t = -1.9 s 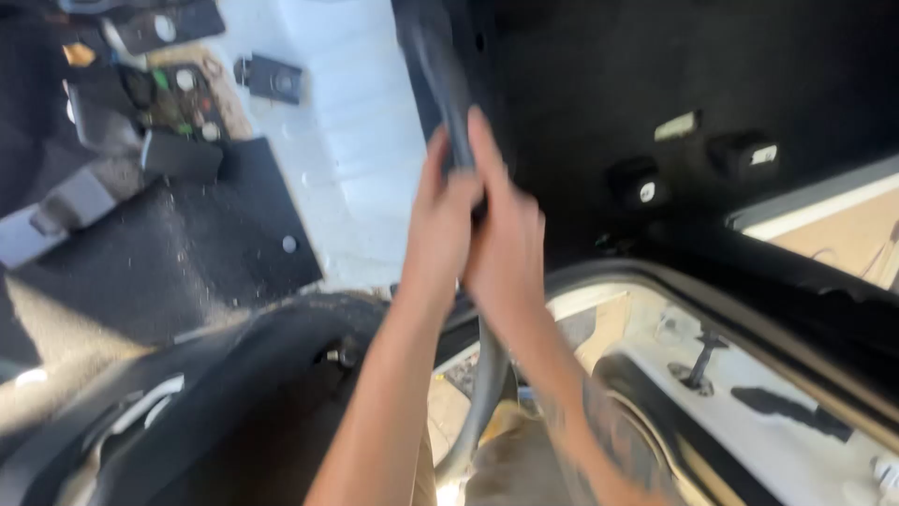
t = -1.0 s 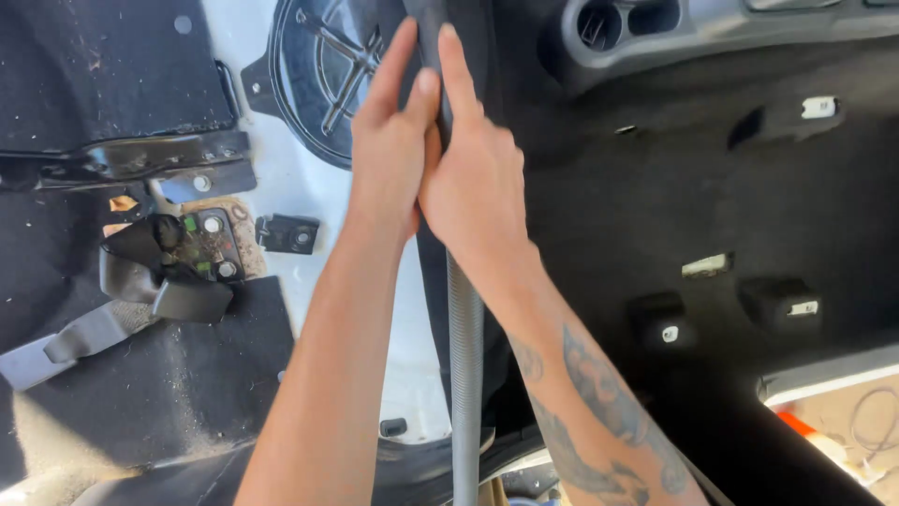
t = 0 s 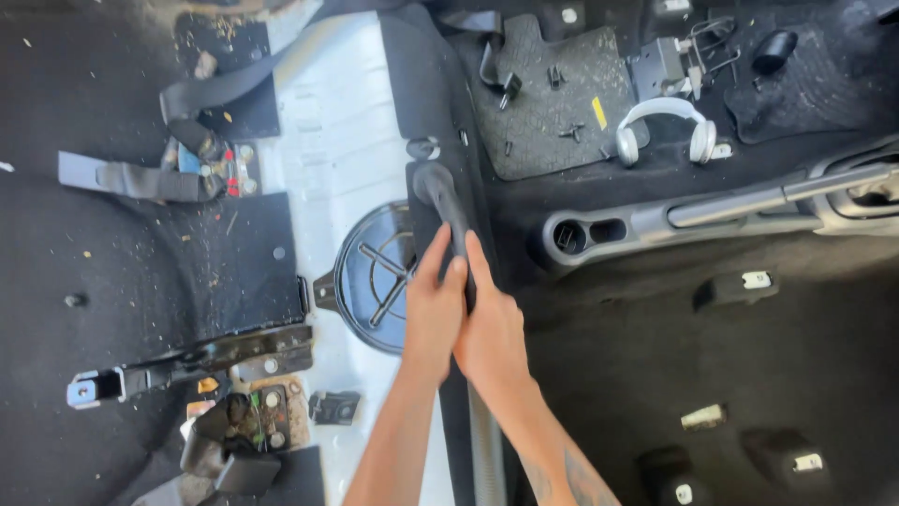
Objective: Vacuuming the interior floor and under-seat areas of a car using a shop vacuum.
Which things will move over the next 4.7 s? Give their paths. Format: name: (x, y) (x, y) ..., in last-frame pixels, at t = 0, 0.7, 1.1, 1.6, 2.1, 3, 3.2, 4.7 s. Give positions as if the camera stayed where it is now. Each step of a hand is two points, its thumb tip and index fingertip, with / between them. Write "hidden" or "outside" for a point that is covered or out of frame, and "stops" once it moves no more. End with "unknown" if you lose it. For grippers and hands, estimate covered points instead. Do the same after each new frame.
vacuum hose with black handle: (466, 278) (485, 354) (495, 299) (454, 341) (455, 370) (451, 382) (443, 315) (488, 352)
round black vacuum brush attachment: (434, 183) (456, 254) (465, 212) (431, 247) (428, 276) (428, 284) (420, 239) (467, 283)
left hand: (461, 276)/(449, 241) (479, 330)/(466, 293) (494, 299)/(482, 265) (449, 295)/(437, 261) (448, 349)/(435, 312) (434, 338)/(426, 307) (439, 318)/(430, 287) (489, 362)/(478, 328)
right hand: (458, 310)/(474, 248) (484, 355)/(497, 300) (491, 327)/(511, 266) (446, 325)/(459, 258) (456, 410)/(470, 342) (433, 374)/(447, 308) (439, 372)/(457, 296) (481, 416)/(506, 340)

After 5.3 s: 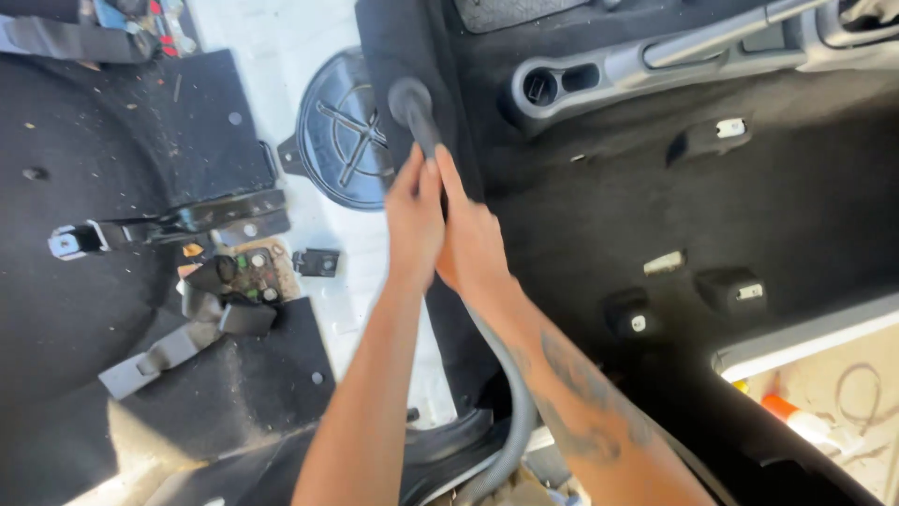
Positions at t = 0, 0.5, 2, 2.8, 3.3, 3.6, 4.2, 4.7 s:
vacuum hose with black handle: (431, 166) (462, 288) (446, 319) (480, 433) (494, 408) (489, 341) (471, 463) (478, 461)
round black vacuum brush attachment: (410, 101) (439, 212) (421, 241) (457, 352) (470, 335) (466, 272) (450, 399) (461, 397)
left hand: (429, 164)/(418, 145) (460, 293)/(450, 269) (437, 304)/(466, 319) (473, 415)/(491, 409) (487, 386)/(500, 391) (485, 335)/(499, 349) (474, 466)/(472, 461) (484, 465)/(472, 464)
right hand: (432, 217)/(448, 144) (459, 340)/(477, 278) (452, 367)/(456, 307) (480, 479)/(492, 427) (490, 456)/(509, 399) (482, 407)/(507, 352) outside/(497, 469) outside/(492, 469)

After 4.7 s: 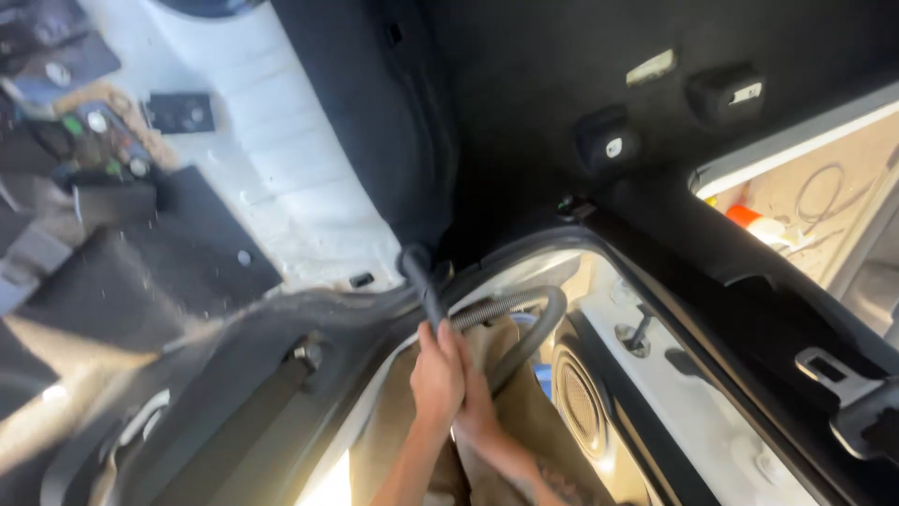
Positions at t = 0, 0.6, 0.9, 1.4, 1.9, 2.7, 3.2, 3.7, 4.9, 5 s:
vacuum hose with black handle: (440, 323) (470, 255) (484, 119) (470, 48) outside outside outside outside outside outside
round black vacuum brush attachment: (414, 261) (450, 182) (433, 41) outside outside outside outside outside outside outside
left hand: (445, 327)/(436, 324) (475, 240)/(465, 248) (487, 108)/(474, 123) (467, 30)/(446, 56) outside outside outside outside outside outside
right hand: (429, 382)/(455, 329) (455, 301)/(487, 250) (483, 193)/(503, 133) (467, 113)/(486, 47) outside outside outside outside outside outside

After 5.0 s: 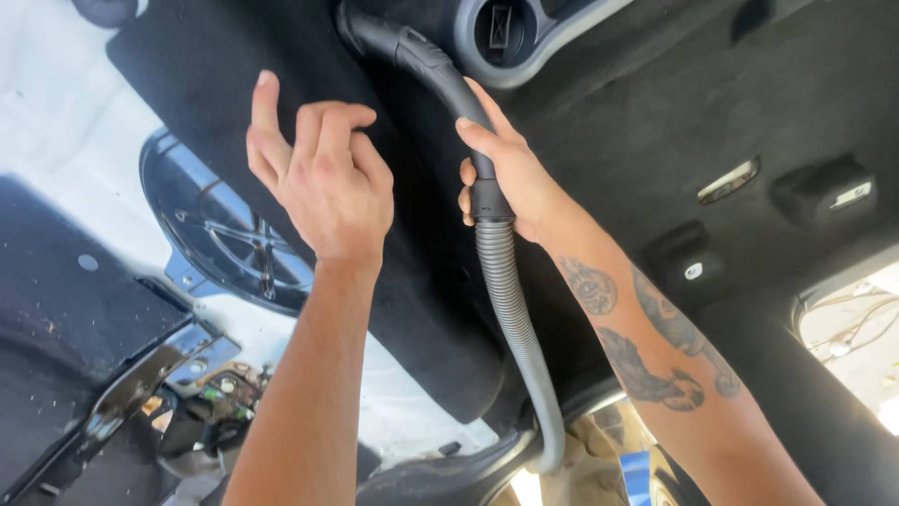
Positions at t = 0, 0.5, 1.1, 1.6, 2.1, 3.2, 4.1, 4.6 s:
vacuum hose with black handle: (475, 124) (484, 157) (483, 216) (463, 168) (484, 192) (494, 157) (500, 188) (505, 198)
round black vacuum brush attachment: (358, 28) (384, 53) (433, 114) (394, 60) (413, 92) hidden hidden (415, 106)
left hand: (347, 130)/(367, 123) (343, 132)/(369, 123) (339, 139)/(363, 125) (334, 146)/(357, 134) (334, 136)/(355, 130) (347, 120)/(365, 117) (344, 122)/(365, 113) (344, 135)/(368, 116)
right hand: (467, 131)/(468, 88) (468, 158)/(478, 109) (477, 229)/(485, 168) (447, 175)/(450, 105) (480, 206)/(475, 141) (475, 161)/(484, 106) (488, 191)/(478, 185) (490, 207)/(489, 213)

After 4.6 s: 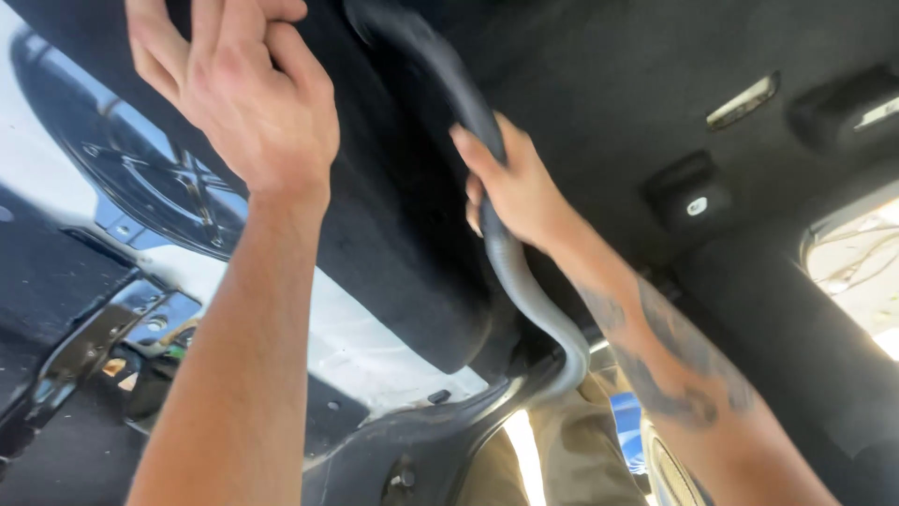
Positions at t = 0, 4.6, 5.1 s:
vacuum hose with black handle: (482, 134) (511, 187) (513, 190)
round black vacuum brush attachment: (365, 17) (416, 82) (417, 112)
right hand: (463, 145)/(464, 154) (495, 167)/(474, 180) (497, 169)/(483, 181)

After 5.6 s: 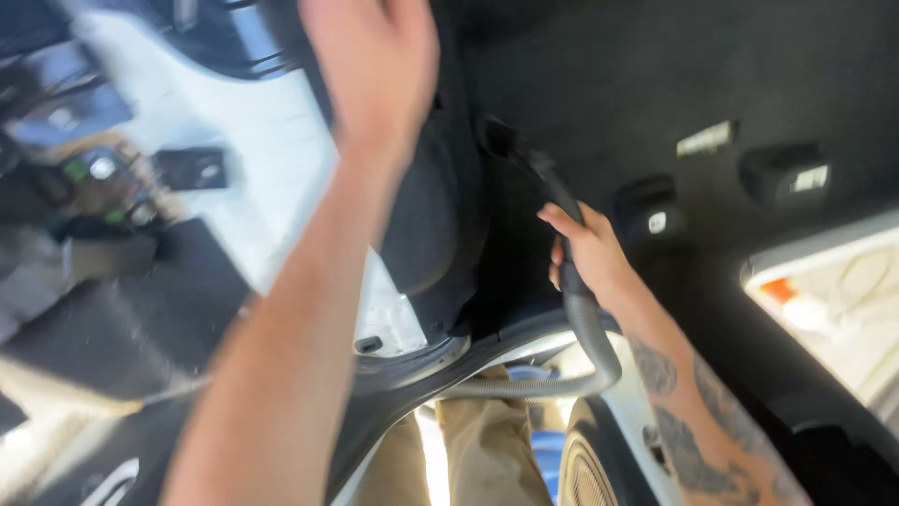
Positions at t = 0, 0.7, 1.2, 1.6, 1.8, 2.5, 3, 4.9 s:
vacuum hose with black handle: (567, 214) (341, 444) outside (229, 435) (118, 295) (113, 235) (132, 262) (65, 260)
round black vacuum brush attachment: (499, 138) (272, 302) outside (250, 128) (276, 171) (254, 153) (197, 227) hidden
right hand: (552, 202)/(545, 213) (357, 362)/(373, 315) outside (186, 9)/(230, 32) (233, 155)/(257, 155) (215, 145)/(225, 135) (163, 175)/(158, 162) outside

